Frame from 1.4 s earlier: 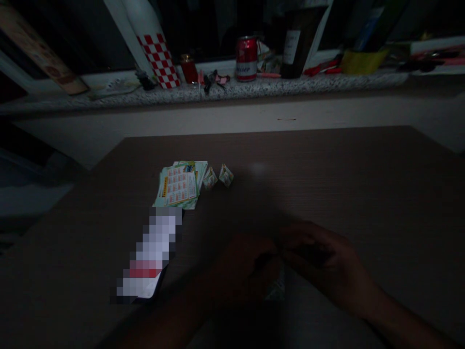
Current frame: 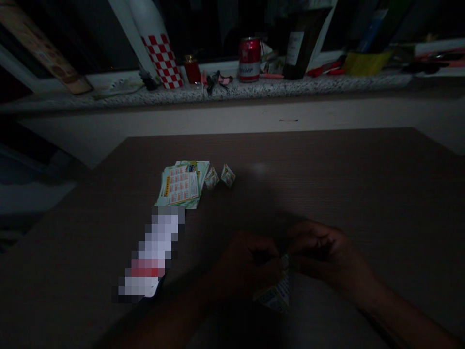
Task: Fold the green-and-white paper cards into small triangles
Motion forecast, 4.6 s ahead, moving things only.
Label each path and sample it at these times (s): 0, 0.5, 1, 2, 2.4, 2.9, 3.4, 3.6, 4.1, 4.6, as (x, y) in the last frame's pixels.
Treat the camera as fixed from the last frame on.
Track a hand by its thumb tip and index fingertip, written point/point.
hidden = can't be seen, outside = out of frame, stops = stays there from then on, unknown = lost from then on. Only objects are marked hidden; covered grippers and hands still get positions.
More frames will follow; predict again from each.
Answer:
green-and-white folded paper card: (277, 288) (277, 287) (281, 288) (286, 307) (285, 295) (290, 302) (276, 260) (273, 248) (280, 243) (282, 237)
left hand: (284, 267)/(272, 277) (284, 267)/(273, 278) (281, 266)/(272, 274) (294, 277)/(277, 288) (294, 265)/(278, 281) (294, 272)/(278, 284) (274, 236)/(268, 254) (267, 226)/(267, 242) (275, 235)/(279, 220) (274, 241)/(279, 224)
right hand: (288, 265)/(286, 239) (288, 263)/(286, 240) (290, 260)/(311, 258) (300, 274)/(316, 288) (298, 270)/(305, 276) (300, 265)/(313, 279) (288, 252)/(288, 258) (285, 245)/(282, 248) (284, 239)/(275, 232) (284, 248)/(270, 224)

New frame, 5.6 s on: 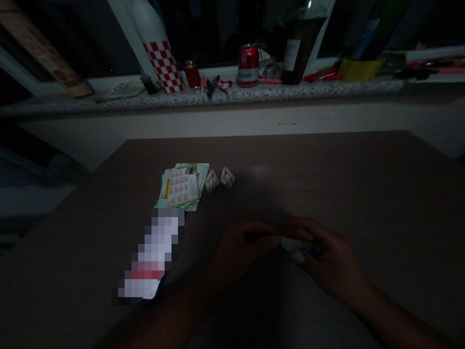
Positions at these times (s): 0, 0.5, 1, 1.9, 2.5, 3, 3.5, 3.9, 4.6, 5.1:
green-and-white folded paper card: (298, 248) (296, 253) (304, 265) (287, 249) (281, 243) (281, 233) (284, 241) (286, 249) (282, 247) (285, 251)
left hand: (281, 242)/(281, 239) (281, 239)/(282, 249) (286, 258)/(285, 258) (274, 261)/(280, 258) (273, 255)/(276, 253) (271, 239)/(266, 241) (278, 239)/(277, 242) (282, 247)/(281, 251) (278, 241)/(273, 247) (280, 244)/(274, 251)
right hand: (292, 248)/(282, 227) (291, 253)/(284, 230) (285, 248)/(278, 241) (292, 247)/(284, 225) (296, 257)/(289, 254) (292, 240)/(294, 240) (289, 244)/(286, 232) (285, 242)/(283, 247) (288, 242)/(283, 239) (284, 243)/(282, 244)

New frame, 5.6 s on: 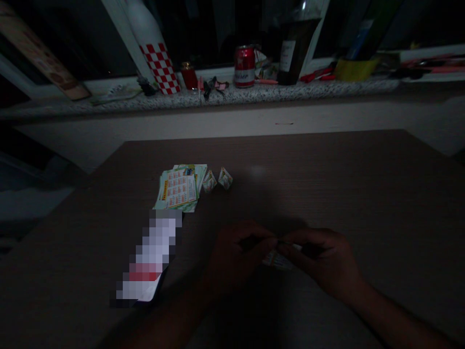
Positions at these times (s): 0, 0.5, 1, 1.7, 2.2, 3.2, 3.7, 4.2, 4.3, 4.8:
green-and-white folded paper card: (280, 257) (285, 261) (282, 263) (279, 239) (281, 225) (279, 239) (278, 239) (277, 248) (278, 249) (280, 252)
left hand: (275, 242)/(276, 245) (277, 250)/(276, 246) (275, 249)/(271, 253) (271, 243)/(272, 241) (276, 241)/(261, 216) (279, 250)/(273, 251) (277, 246)/(275, 245) (275, 244)/(271, 251) (275, 243)/(269, 253) (278, 247)/(277, 248)
right hand: (279, 247)/(277, 250) (282, 248)/(278, 248) (283, 250)/(278, 250) (287, 245)/(281, 240) (284, 241)/(283, 229) (282, 250)/(285, 256) (282, 245)/(286, 256) (280, 245)/(279, 245) stops

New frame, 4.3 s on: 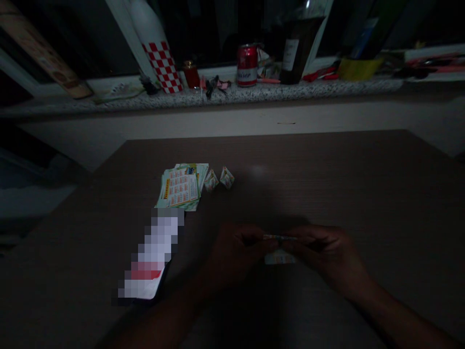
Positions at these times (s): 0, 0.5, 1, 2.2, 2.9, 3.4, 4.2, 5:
green-and-white folded paper card: (280, 248) (282, 251) (282, 256) (279, 223) (281, 238) (277, 237) (278, 243) (281, 258)
left hand: (277, 243)/(271, 253) (280, 246)/(278, 247) (279, 245)/(280, 250) (277, 238)/(262, 215) (279, 248)/(275, 250) (276, 246)/(271, 252) (280, 250)/(272, 253) (276, 245)/(275, 253)
right hand: (282, 245)/(279, 242) (286, 244)/(282, 242) (285, 245)/(281, 242) (288, 238)/(296, 234) (282, 251)/(287, 259) (281, 251)/(284, 257) (281, 248)/(280, 254) (282, 244)/(277, 248)

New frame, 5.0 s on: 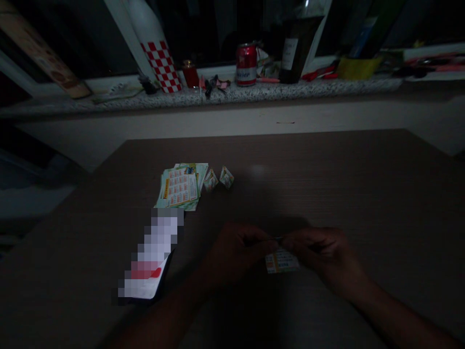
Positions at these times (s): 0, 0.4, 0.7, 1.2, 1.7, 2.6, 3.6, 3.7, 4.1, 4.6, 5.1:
green-and-white folded paper card: (281, 257) (280, 250) (277, 244) (281, 226) (283, 227) (278, 233) (280, 238) (280, 238) (279, 243) (276, 249) (277, 242)
left hand: (276, 244)/(276, 252) (273, 236)/(270, 252) (270, 231)/(271, 240) (274, 235)/(273, 245) (278, 240)/(272, 245) (279, 245)/(275, 246) (276, 240)/(274, 244) (275, 239)/(272, 246) (276, 240)/(276, 244) (277, 237)/(279, 239) (275, 234)/(278, 235)
right hand: (283, 243)/(277, 247) (281, 242)/(277, 239) (283, 241)/(280, 238) (283, 238)/(277, 226) (279, 247)/(275, 234) (278, 251)/(274, 245) (278, 244)/(279, 249) (279, 244)/(278, 246) (282, 240)/(275, 243) (280, 242)/(276, 246) (279, 239)/(280, 241)

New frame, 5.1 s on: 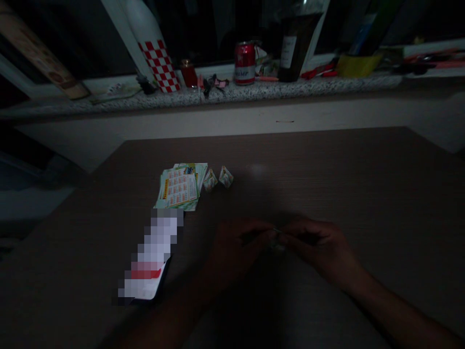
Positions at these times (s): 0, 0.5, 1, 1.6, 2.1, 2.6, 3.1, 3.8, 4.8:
green-and-white folded paper card: (277, 241) (277, 214) (275, 222) (278, 228) (275, 233) (277, 241) (278, 251) (276, 249) (275, 227)
left hand: (274, 234)/(278, 235) (276, 240)/(277, 232) (277, 239)/(271, 235) (279, 241)/(275, 244) (276, 238)/(274, 248) (275, 238)/(274, 249) (276, 238)/(274, 248) (270, 233)/(269, 242) (281, 241)/(283, 251)
right hand: (279, 239)/(279, 241) (288, 229)/(287, 227) (278, 242)/(279, 229) (278, 246)/(278, 246) (280, 244)/(277, 243) (283, 239)/(277, 238) (279, 243)/(274, 238) (278, 242)/(277, 235) (285, 233)/(284, 214)

